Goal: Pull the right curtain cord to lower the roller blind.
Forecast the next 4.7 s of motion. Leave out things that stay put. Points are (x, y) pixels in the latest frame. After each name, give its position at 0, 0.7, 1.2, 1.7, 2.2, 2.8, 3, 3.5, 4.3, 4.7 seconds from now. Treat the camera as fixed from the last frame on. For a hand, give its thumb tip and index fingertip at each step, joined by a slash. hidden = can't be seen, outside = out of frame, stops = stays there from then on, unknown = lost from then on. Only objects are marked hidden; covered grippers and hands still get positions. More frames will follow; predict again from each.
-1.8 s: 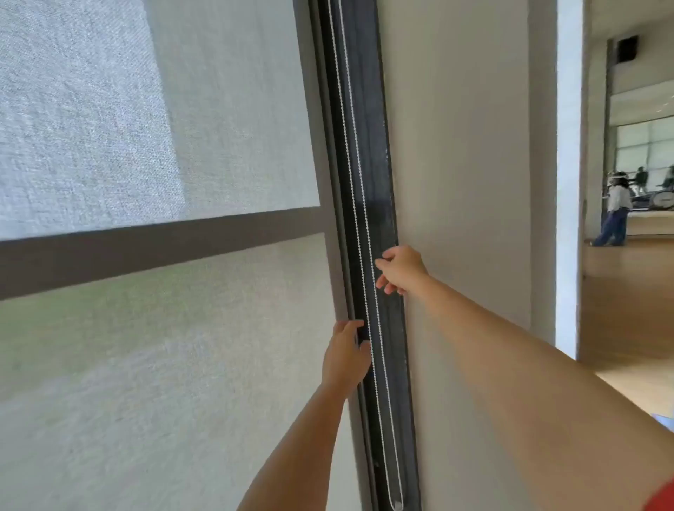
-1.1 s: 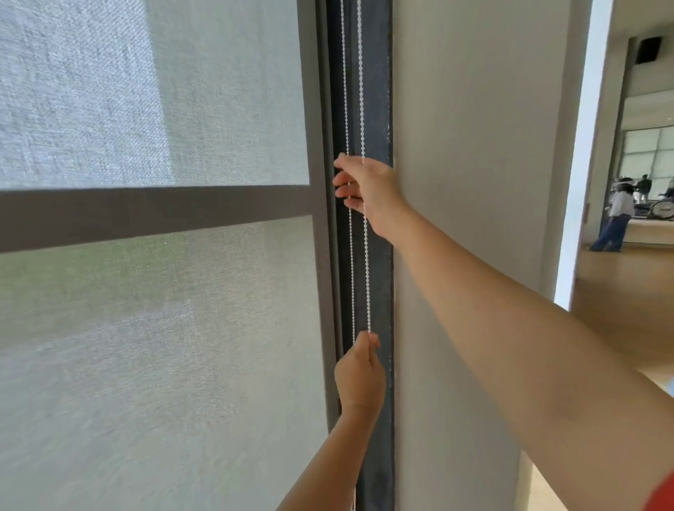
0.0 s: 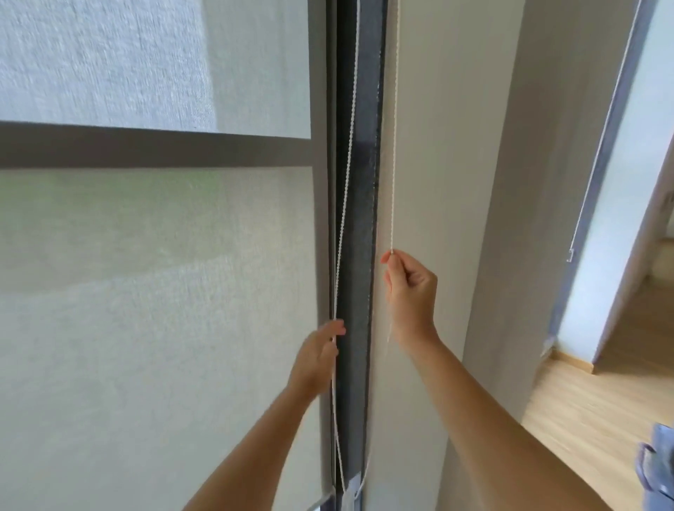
white beaded blind cord: (392, 244) (340, 215) (354, 245) (357, 251) (355, 266) (328, 278) (321, 221) (348, 224) (363, 239) (340, 273)
grey fabric roller blind: (163, 248) (146, 227) (142, 230) (136, 226) (134, 225) (129, 206) (123, 196) (102, 192) (116, 162) (112, 140)
left hand: (334, 343)/(348, 330) (334, 234)/(349, 243) (345, 346)/(356, 356) (348, 395)/(364, 400) (313, 249)/(326, 244) (329, 160)/(349, 171) (319, 238)/(334, 250) (343, 288)/(361, 301) (320, 319)/(335, 317) (347, 147)/(357, 152)
right hand: (393, 259)/(379, 267) (351, 363)/(348, 367) (360, 95)/(338, 100) (376, 19)/(378, 38) (362, 199)/(346, 210) (331, 296)/(318, 306) (365, 288)/(357, 260) (359, 30)/(331, 29) (367, 258)/(351, 263) (342, 353)/(328, 361)

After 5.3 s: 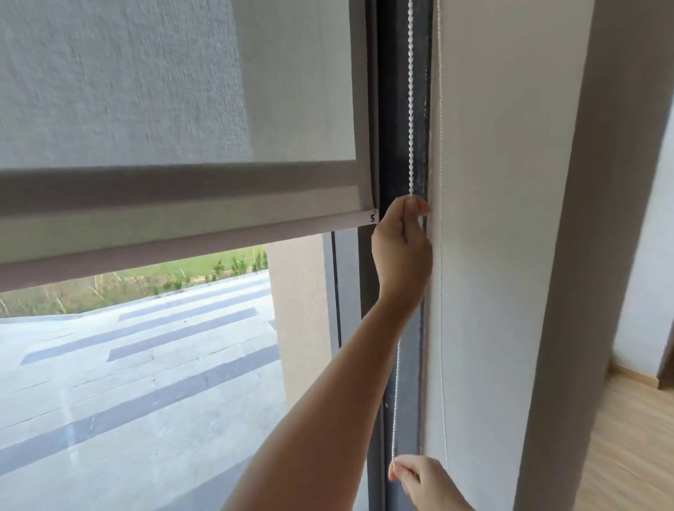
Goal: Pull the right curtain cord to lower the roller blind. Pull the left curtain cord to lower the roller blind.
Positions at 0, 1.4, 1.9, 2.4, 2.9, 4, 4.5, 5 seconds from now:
white beaded blind cord: (411, 188) (417, 238) (416, 251) (416, 250) (398, 239) hidden hidden hidden
grey fabric roller blind: (184, 129) (179, 108) (168, 99) (110, 88) outside stops
left hand: (404, 207)/(427, 217) (406, 294)/(422, 307) (408, 305)/(425, 319) (410, 312)/(425, 313) (259, 315)/(243, 283) unknown
right hand: (393, 467)/(391, 485) (422, 95)/(411, 99) (416, 121)/(404, 127) (423, 119)/(407, 121) (344, 187)/(357, 130) unknown

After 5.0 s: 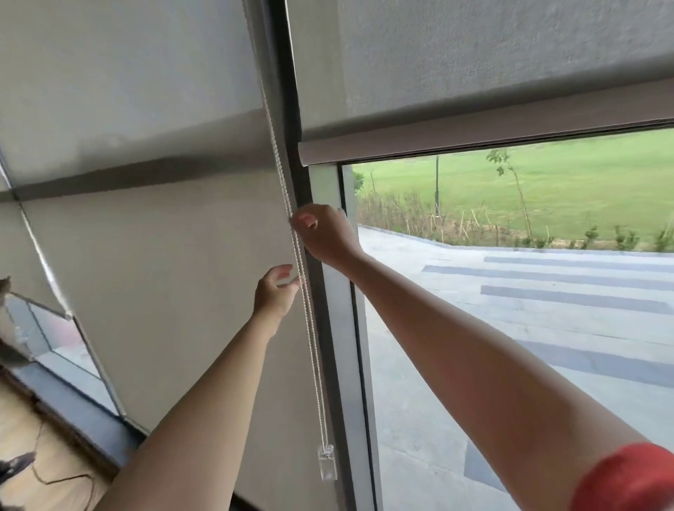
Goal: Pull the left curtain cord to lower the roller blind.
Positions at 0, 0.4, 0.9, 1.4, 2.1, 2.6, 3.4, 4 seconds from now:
white beaded blind cord: (299, 253) (278, 243) (242, 225) (253, 270) (295, 277) (254, 269) (278, 291) (292, 277)
grey fabric roller blind: (158, 221) (158, 221) (158, 221) (145, 254) (166, 243) (160, 228) (156, 215) (165, 198)
left hand: (296, 282)/(293, 269) (282, 270)/(295, 260) (261, 284)/(278, 292) (286, 348)/(293, 359) (219, 155)/(244, 149) (255, 295)/(264, 311) (310, 449)/(312, 469) (237, 193)/(268, 188)
right hand: (295, 217)/(292, 222) (255, 185)/(256, 193) (211, 38)/(203, 54) (202, 48)/(171, 63) (296, 373)/(272, 385) (325, 455)/(311, 437) (229, 67)/(204, 78) (296, 315)/(278, 326)

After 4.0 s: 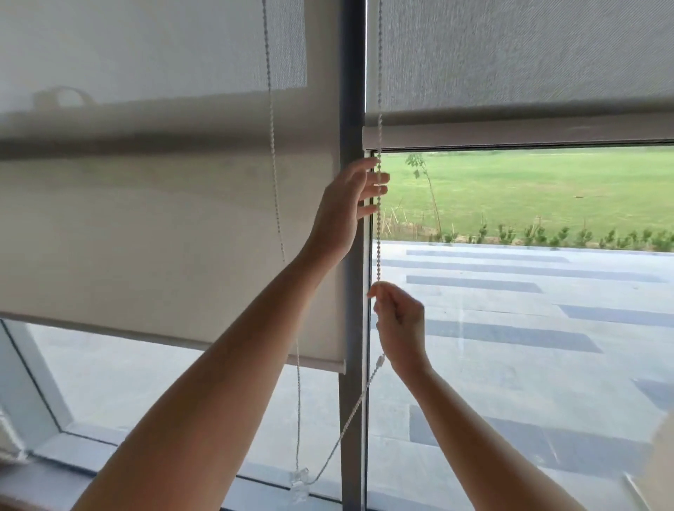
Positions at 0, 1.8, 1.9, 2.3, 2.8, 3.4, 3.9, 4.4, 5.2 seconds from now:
white beaded blind cord: (379, 253) hidden hidden (398, 247) (396, 271) (403, 199) (400, 230) (407, 243) (409, 223)
grey fabric roller blind: (168, 174) hidden hidden (175, 99) (173, 85) (174, 72) (165, 65) (162, 53) (165, 30)

